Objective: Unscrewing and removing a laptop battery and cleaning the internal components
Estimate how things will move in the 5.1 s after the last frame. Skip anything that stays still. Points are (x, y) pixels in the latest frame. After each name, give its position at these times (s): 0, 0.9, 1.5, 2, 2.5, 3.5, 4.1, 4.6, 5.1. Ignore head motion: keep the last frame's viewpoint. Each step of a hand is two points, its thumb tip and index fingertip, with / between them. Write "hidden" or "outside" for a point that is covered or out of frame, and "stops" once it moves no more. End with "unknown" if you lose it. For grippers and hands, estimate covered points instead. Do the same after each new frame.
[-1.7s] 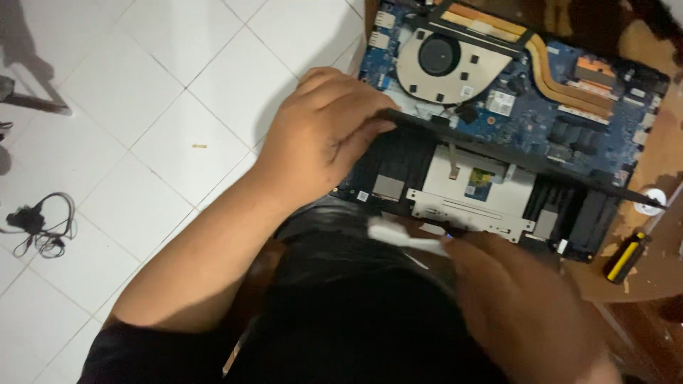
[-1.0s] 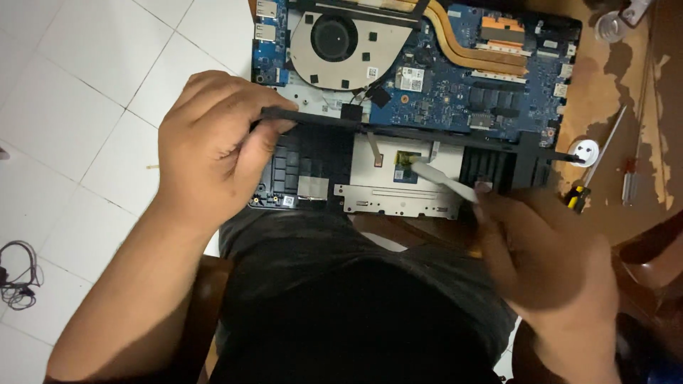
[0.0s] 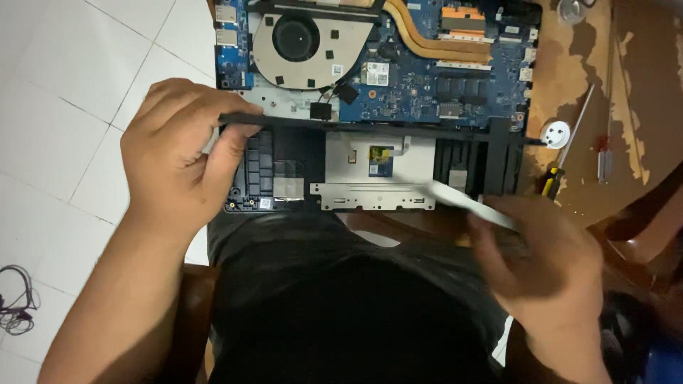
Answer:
black laptop battery: (376, 128) (376, 167) (376, 170) (376, 169) (373, 165) (381, 135) (387, 129) (386, 127) (387, 117)
white toothbrush: (477, 208) (475, 216) (468, 221) (469, 220) (478, 208) (461, 184) (375, 151) (311, 154) (311, 140)
left hand: (239, 120)/(253, 119) (248, 151)/(259, 154) (247, 155)/(259, 161) (249, 151)/(260, 159) (248, 149)/(258, 153) (246, 130)/(252, 123) (245, 123)/(251, 115) (253, 122)/(243, 110) (247, 119)/(237, 95)
right hand: (488, 219)/(494, 199) (504, 199)/(493, 190) (509, 201)/(492, 200) (502, 206)/(494, 199) (507, 200)/(501, 184) (491, 194)/(491, 193) (410, 173)/(395, 165) (314, 218)/(325, 167) (336, 170)/(332, 137)

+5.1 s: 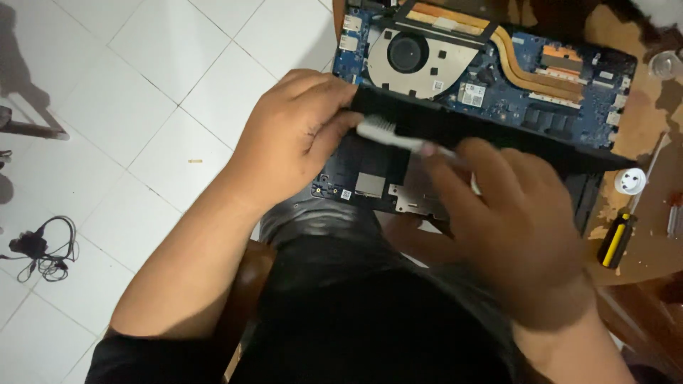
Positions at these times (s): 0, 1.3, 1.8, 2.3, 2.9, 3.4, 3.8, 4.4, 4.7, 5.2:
black laptop battery: (491, 133) (484, 136) (482, 133) (482, 131) (473, 128) (468, 126) (470, 124) (466, 125) stops
white toothbrush: (411, 143) (482, 156) (511, 147) (522, 158) (585, 175) (609, 184) (587, 180) (547, 184) (599, 189) outside
left hand: (357, 115)/(356, 93) (356, 112)/(364, 107) (357, 108)/(360, 105) (357, 106)/(348, 114) (351, 104)/(346, 116) (356, 102)/(345, 117) (356, 101)/(337, 116) stops
right hand: (425, 174)/(435, 142) (513, 172)/(513, 171) (525, 169)/(521, 162) (536, 182)/(553, 198) (617, 206)/(606, 190) (620, 206)/(615, 209) (640, 215)/(617, 188) (584, 203)/(584, 192) (634, 234)/(622, 201) outside

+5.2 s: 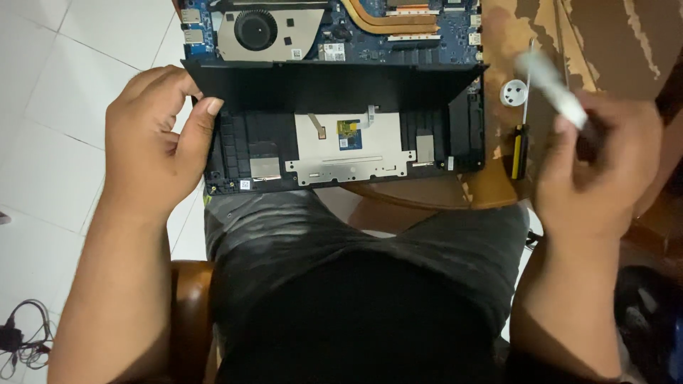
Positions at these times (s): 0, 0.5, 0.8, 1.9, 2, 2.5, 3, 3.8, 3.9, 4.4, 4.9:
black laptop battery: (331, 89) (336, 114) (342, 135) (345, 136) (343, 131) (337, 116) (334, 122) (341, 134) (343, 137) (342, 147) (340, 141)
white toothbrush: (566, 103) (483, 111) (459, 162) (458, 169) (463, 162) (491, 118) (481, 129) (470, 164) (463, 173) (428, 195) (426, 193)
left hand: (208, 95)/(200, 117) (215, 119)/(224, 109) (208, 155)/(224, 145) (243, 189)/(222, 150) (237, 176)/(217, 140) (218, 129)/(207, 114) (216, 142)/(209, 125) (233, 176)/(219, 154) (240, 182)/(222, 160) (249, 195)/(227, 166) (249, 187)/(228, 157)
right hand: (556, 121)/(572, 115) (491, 117)/(481, 116) (482, 162)/(472, 144) (480, 156)/(467, 151) (483, 151)/(469, 142) (480, 107)/(481, 127) (485, 120)/(475, 121) (479, 146)/(469, 146) (475, 158)/(465, 155) (450, 183)/(444, 171) (449, 182)/(439, 169)

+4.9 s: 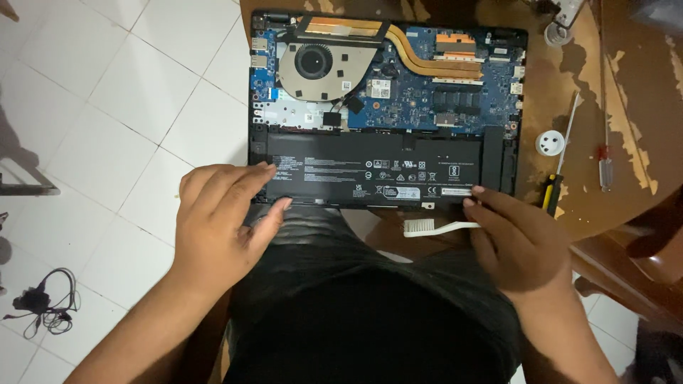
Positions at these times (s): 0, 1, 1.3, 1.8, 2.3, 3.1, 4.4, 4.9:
black laptop battery: (376, 167) (379, 168) (378, 169) (378, 167) (377, 168) (375, 168) (373, 162) (362, 164)
white toothbrush: (451, 226) (448, 225) (448, 224) (448, 225) (456, 228) (448, 240) (470, 180) (401, 168)
left hand: (287, 199)/(273, 170) (295, 204)/(293, 120) (299, 205)/(303, 122) (297, 202)/(283, 104) (288, 198)/(239, 98) (294, 197)/(303, 150) (411, 203)/(402, 148) (385, 185)/(397, 148)
right hand: (476, 219)/(467, 205) (473, 216)/(464, 196) (470, 215)/(462, 196) (474, 216)/(463, 198) (476, 217)/(466, 194) (466, 226)/(461, 202) (468, 196)/(471, 155) (410, 166)/(404, 128)

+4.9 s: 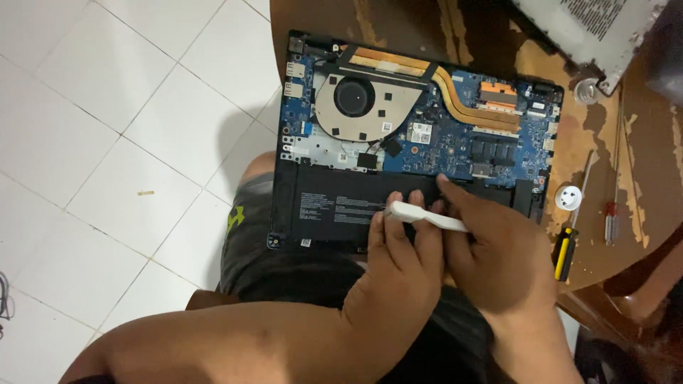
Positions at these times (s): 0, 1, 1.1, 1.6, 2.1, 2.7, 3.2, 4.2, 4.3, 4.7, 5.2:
white toothbrush: (438, 220) (529, 184) (514, 202) (536, 194) (529, 199) (527, 193) (529, 198) (533, 231) (532, 250) (531, 267) (506, 253)
left hand: (422, 239)/(439, 202) (417, 240)/(441, 208) (415, 242)/(440, 208) (411, 237)/(442, 207) (421, 229)/(436, 205) (430, 233)/(431, 202) (451, 261)/(440, 202) (426, 233)/(428, 212) (416, 239)/(432, 218) (427, 290)/(468, 236) (409, 299)/(432, 226)
right hand: (448, 220)/(442, 178) (531, 213)/(540, 191) (532, 224)/(533, 206) (557, 214)/(550, 208) (556, 211)/(556, 197) (552, 203)/(549, 188) (549, 212)/(544, 198) (558, 264)/(551, 234) (571, 297)/(557, 250) (554, 325)/(543, 277) (534, 331)/(516, 264)

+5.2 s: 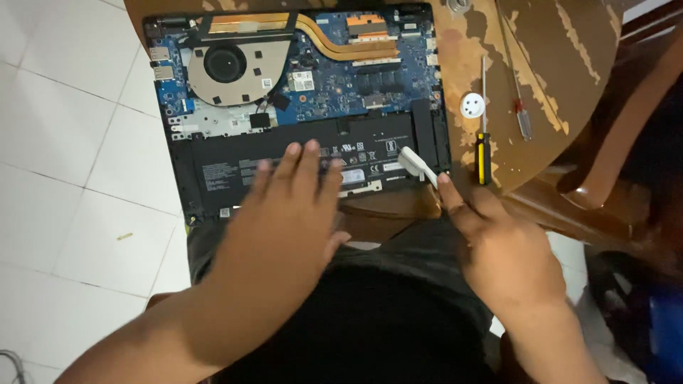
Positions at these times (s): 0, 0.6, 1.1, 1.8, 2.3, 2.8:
white toothbrush: (430, 176) (374, 179) (394, 172) (283, 211) (416, 165) (631, 114)
left hand: (343, 242)/(338, 165) (280, 235)/(272, 190) (217, 245)/(207, 222) (194, 219)/(202, 227) (164, 234)/(229, 199) (225, 238)/(244, 199)
right hand: (474, 240)/(440, 183) (420, 224)/(381, 177) (446, 206)/(405, 170) (317, 237)/(280, 212) (463, 208)/(434, 175) (618, 153)/(624, 136)

